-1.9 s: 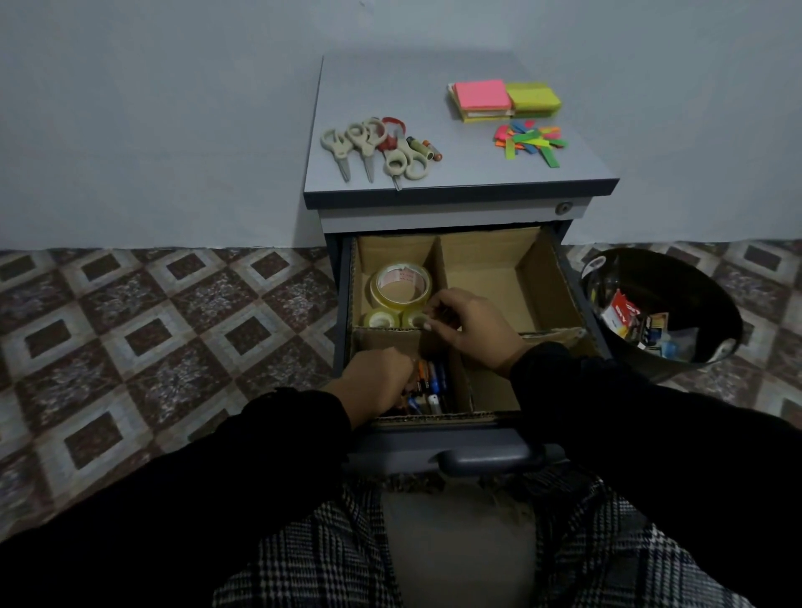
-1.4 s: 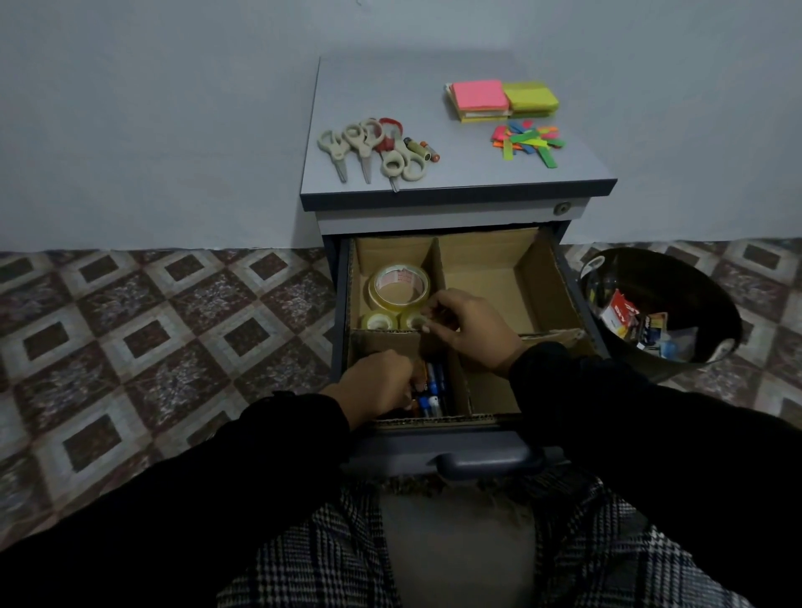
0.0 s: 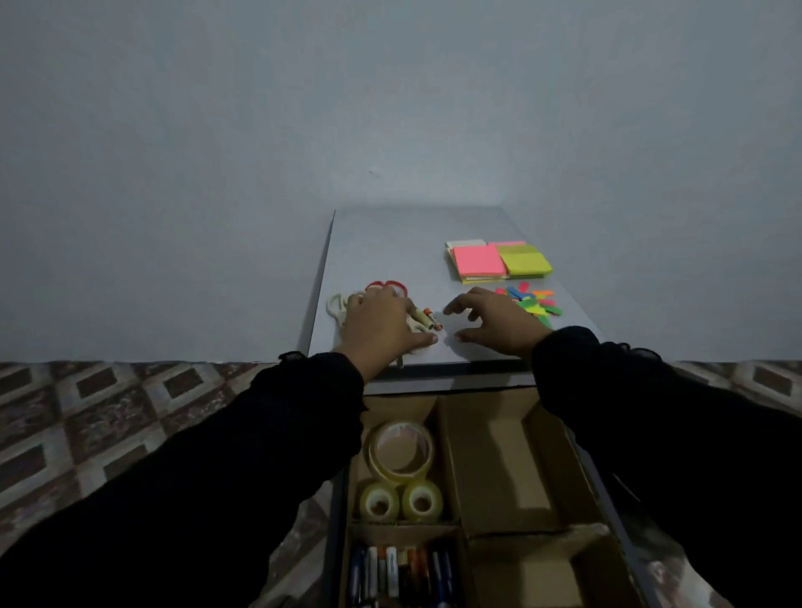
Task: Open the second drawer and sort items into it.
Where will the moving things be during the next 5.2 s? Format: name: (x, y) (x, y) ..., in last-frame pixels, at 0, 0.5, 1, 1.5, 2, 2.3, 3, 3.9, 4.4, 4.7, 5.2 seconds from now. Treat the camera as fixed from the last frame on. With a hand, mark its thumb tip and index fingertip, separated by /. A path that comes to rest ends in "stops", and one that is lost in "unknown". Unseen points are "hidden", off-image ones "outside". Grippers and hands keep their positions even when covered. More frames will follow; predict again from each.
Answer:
yellow battery: (421, 317) (423, 317) (430, 332) (398, 482) (350, 560) (347, 567) (353, 569) hidden hidden hidden hidden
orange-tipped battery: (434, 318) (434, 317) (458, 337) (436, 485) (404, 599) hidden hidden hidden hidden hidden hidden
left hand: (437, 330)/(412, 305) (438, 324)/(405, 302) (444, 341)/(427, 307) (408, 498)/(402, 439) (363, 585)/(359, 512) (355, 590)/(352, 516) (362, 596)/(360, 521) (397, 595)/(394, 575) (403, 598)/(404, 570) (402, 589)/(398, 573) (414, 602)/(414, 571)
right hand: (453, 333)/(444, 307) (438, 328)/(421, 300) (458, 350)/(450, 320) (439, 507)/(424, 458) outside/(390, 545) (400, 607)/(383, 552) (406, 601)/(393, 595) (428, 545)/(431, 484) (429, 542)/(432, 484) stops

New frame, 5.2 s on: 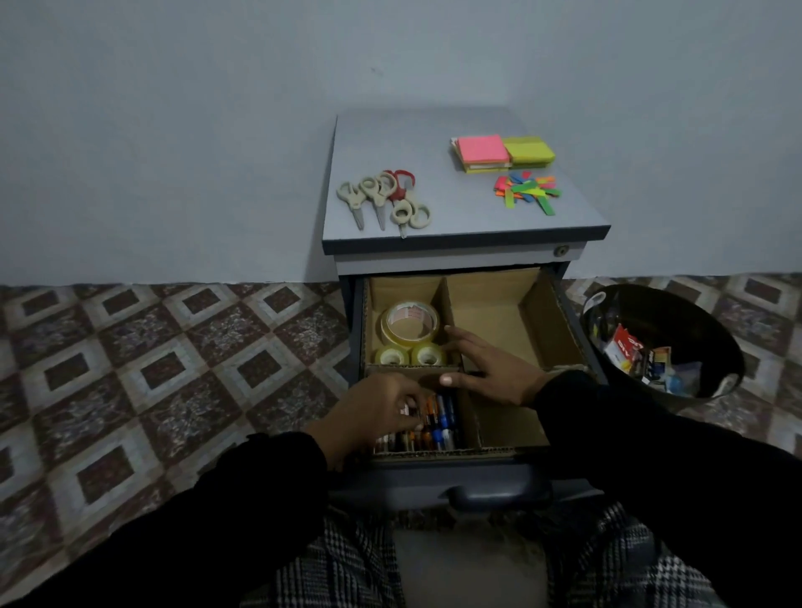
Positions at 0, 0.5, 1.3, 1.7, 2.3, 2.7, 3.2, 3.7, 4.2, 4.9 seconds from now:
cream-handled scissors: (409, 208) (409, 208) (409, 208) (413, 204) (452, 210) (476, 238) (499, 318) (480, 350) (478, 357) (486, 353)
cream-handled scissors: (377, 194) (377, 194) (377, 194) (391, 187) (406, 191) (426, 245) (433, 319) (427, 310) (434, 313) (459, 297)
left hand: (423, 419)/(423, 401) (400, 384)/(402, 367) (377, 181)/(369, 185) (394, 195)/(370, 177) (411, 208)/(401, 203) (428, 260)/(424, 258) (433, 339)/(429, 333) (428, 328)/(425, 323) (435, 331)/(429, 323) (474, 314)/(471, 312)
right hand: (440, 378)/(438, 344) (454, 370)/(450, 333) (418, 198)/(420, 185) (405, 220)/(423, 196) (453, 233)/(469, 222) (483, 270)/(479, 235) (517, 339)/(499, 308) (495, 359)/(480, 334) (489, 360)/(480, 344) (475, 334)/(481, 322)

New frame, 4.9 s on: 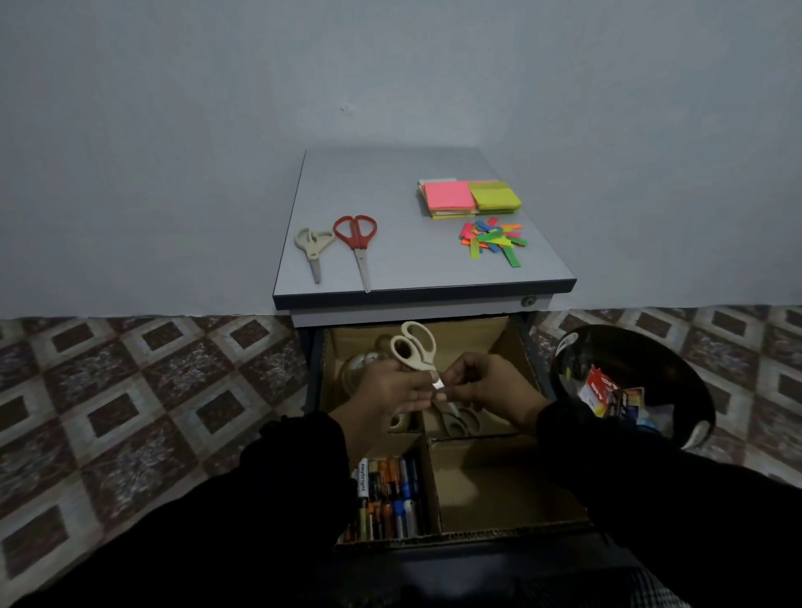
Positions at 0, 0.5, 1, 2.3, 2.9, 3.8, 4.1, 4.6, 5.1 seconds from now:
cream-handled scissors: (421, 356) (454, 363) (450, 382) (444, 391) stops
small cream-handled scissors: (313, 248) (313, 248) (313, 248) (313, 248) (312, 232) (334, 268) (353, 306) (389, 381) (389, 377)
red-handled scissors: (357, 241) (357, 241) (357, 241) (357, 241) (359, 240) (407, 260) (429, 301) (461, 360) (452, 376)
left hand: (436, 375)/(435, 372) (419, 413)/(414, 386) (407, 418)/(409, 382) (375, 319)/(376, 319) (320, 245)/(299, 237) (323, 293)/(319, 291) (340, 336)/(347, 333) (380, 406)/(386, 401) (379, 398)/(388, 391)
right hand: (437, 398)/(445, 383) (473, 391)/(477, 386) (474, 391)/(478, 389) (400, 313)/(399, 308) (344, 265)/(369, 251) (436, 304)/(432, 296) (472, 350)/(467, 343) (507, 398)/(504, 391) (495, 399)/(495, 393)

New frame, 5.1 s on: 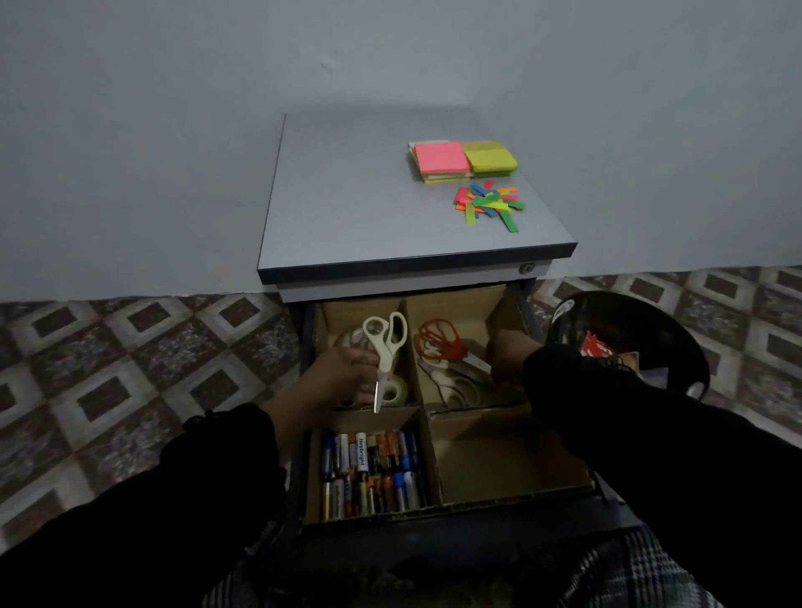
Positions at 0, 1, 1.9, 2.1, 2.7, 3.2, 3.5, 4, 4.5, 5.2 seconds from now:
small cream-handled scissors: (385, 351) (402, 356) (454, 353) (474, 358) (481, 359) (479, 359) (483, 365) stops
left hand: (375, 372)/(384, 366) (388, 378)/(393, 370) (396, 341)/(391, 328) (386, 366)/(376, 346) (384, 375)/(379, 352) (384, 376)/(379, 354) (386, 375)/(378, 359) (438, 267)/(439, 267) (441, 160)/(432, 148) (444, 169)/(421, 137)
right hand: (493, 369)/(493, 363) (469, 351)/(467, 344) (473, 355)/(474, 339) (484, 360)/(486, 343) (496, 357)/(498, 341) (473, 361)/(484, 347) (469, 370)/(481, 349) (501, 261)/(506, 255) (499, 161)/(502, 149) (478, 168)/(490, 133)

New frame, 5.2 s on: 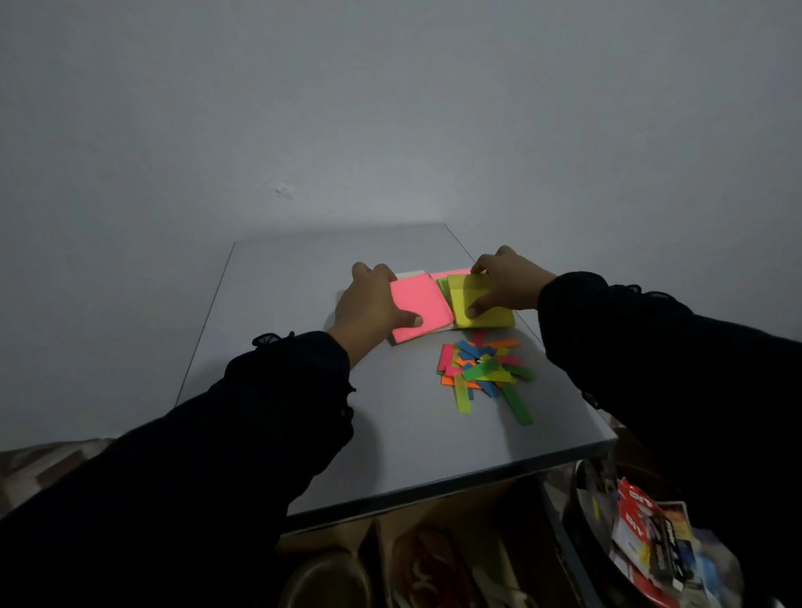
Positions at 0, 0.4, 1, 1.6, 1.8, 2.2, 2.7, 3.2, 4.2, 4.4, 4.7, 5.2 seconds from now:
pink sticky note pad: (419, 307) (414, 306) outside outside outside outside outside outside outside outside outside outside
yellow sticky note pad: (480, 302) (486, 299) (587, 516) outside outside outside outside outside outside outside outside outside
left hand: (421, 320)/(390, 279) (404, 301)/(392, 283) (420, 539)/(411, 502) outside outside outside outside outside outside outside outside outside
right hand: (464, 313)/(474, 267) (490, 280)/(484, 271) (592, 463)/(573, 447) outside outside outside outside outside outside outside outside outside

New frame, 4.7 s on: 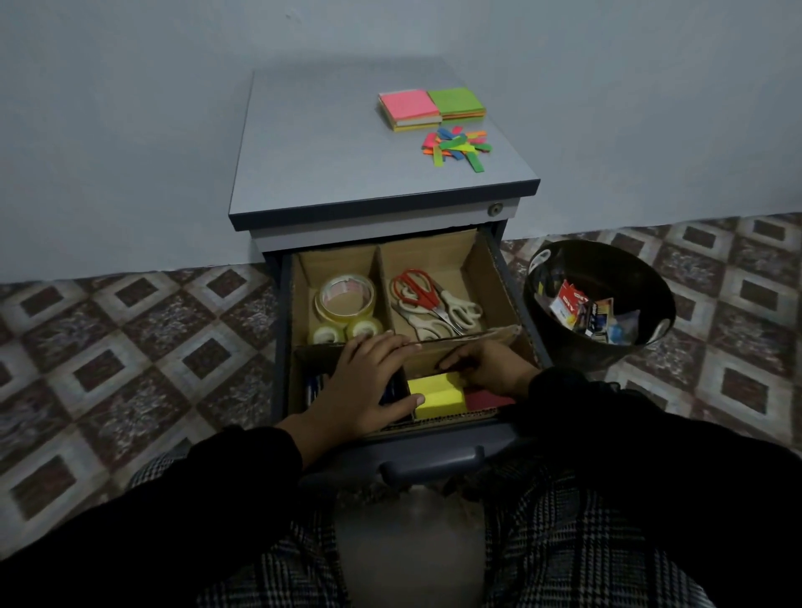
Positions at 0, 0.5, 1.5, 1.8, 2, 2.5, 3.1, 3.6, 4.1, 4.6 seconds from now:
pink sticky note pad: (485, 399) (465, 384) (480, 391) (484, 390) (483, 388) (481, 387) (479, 393) (477, 389) (478, 385) (485, 384)
left hand: (424, 394)/(419, 343) (424, 394)/(417, 343) (424, 394)/(417, 342) (423, 394)/(416, 342) (423, 394)/(416, 341) (422, 393)/(415, 343) (424, 393)/(417, 343) (422, 393)/(417, 344) (423, 394)/(418, 344) (415, 296)/(410, 289)
right hand: (469, 380)/(443, 370) (481, 400)/(455, 380) (470, 374)/(446, 369) (467, 380)/(451, 369) (485, 388)/(461, 397) (492, 389)/(467, 398) (469, 380)/(446, 373) (482, 400)/(452, 372) (469, 400)/(448, 378) (489, 302)/(473, 300)

